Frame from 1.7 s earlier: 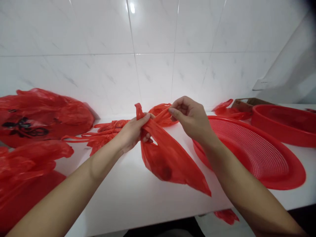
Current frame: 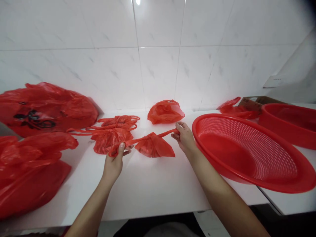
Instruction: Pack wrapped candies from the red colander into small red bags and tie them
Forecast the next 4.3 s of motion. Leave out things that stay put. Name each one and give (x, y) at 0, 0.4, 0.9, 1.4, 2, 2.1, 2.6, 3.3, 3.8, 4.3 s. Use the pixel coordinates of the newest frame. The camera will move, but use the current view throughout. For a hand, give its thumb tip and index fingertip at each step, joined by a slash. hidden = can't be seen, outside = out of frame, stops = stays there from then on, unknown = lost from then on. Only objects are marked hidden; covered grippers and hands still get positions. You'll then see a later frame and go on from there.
small red bag of candies: (154, 146) (156, 144) (156, 145) (154, 147) (150, 149) (150, 149) (150, 150) (154, 149) (146, 146) (144, 158)
left hand: (123, 143)/(128, 148) (147, 132)/(150, 129) (144, 138)/(150, 133) (141, 142)/(147, 137) (143, 142)/(146, 140) (143, 142)/(146, 140) (144, 142)/(146, 141) (145, 134)/(146, 136) (135, 129)/(135, 136) (137, 128)/(135, 120)
right hand: (175, 123)/(177, 125) (159, 136)/(158, 132) (166, 136)/(162, 136) (165, 139)/(162, 139) (154, 144)/(150, 142) (154, 145)/(151, 142) (154, 145)/(151, 143) (166, 139)/(161, 138) (150, 152)/(158, 159) (156, 144)/(165, 151)

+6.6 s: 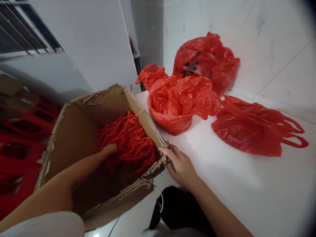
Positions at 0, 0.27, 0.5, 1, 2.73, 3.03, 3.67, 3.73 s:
tied red candy bag: (247, 134) (247, 134) (247, 134) (259, 137) hidden hidden hidden hidden
tied red candy bag: (254, 115) (254, 115) (254, 115) (254, 115) (254, 115) (254, 115) (265, 124) (261, 124)

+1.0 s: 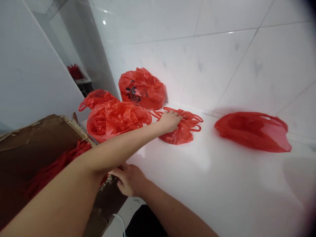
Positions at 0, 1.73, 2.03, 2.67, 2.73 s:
tied red candy bag: (187, 121) (187, 121) (187, 121) (179, 124) (179, 125)

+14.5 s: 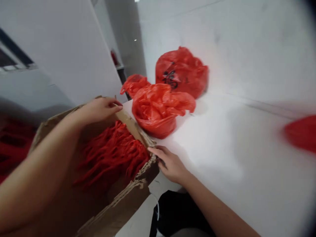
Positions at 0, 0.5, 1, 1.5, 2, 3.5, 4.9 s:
bundle of empty red plastic bags: (301, 134) (301, 134) (301, 134) (309, 133) (288, 156) hidden outside
left hand: (121, 106)/(119, 106) (299, 133)/(257, 119) outside outside/(308, 137) outside unknown
right hand: (161, 161)/(149, 148) (221, 192)/(209, 182) unknown

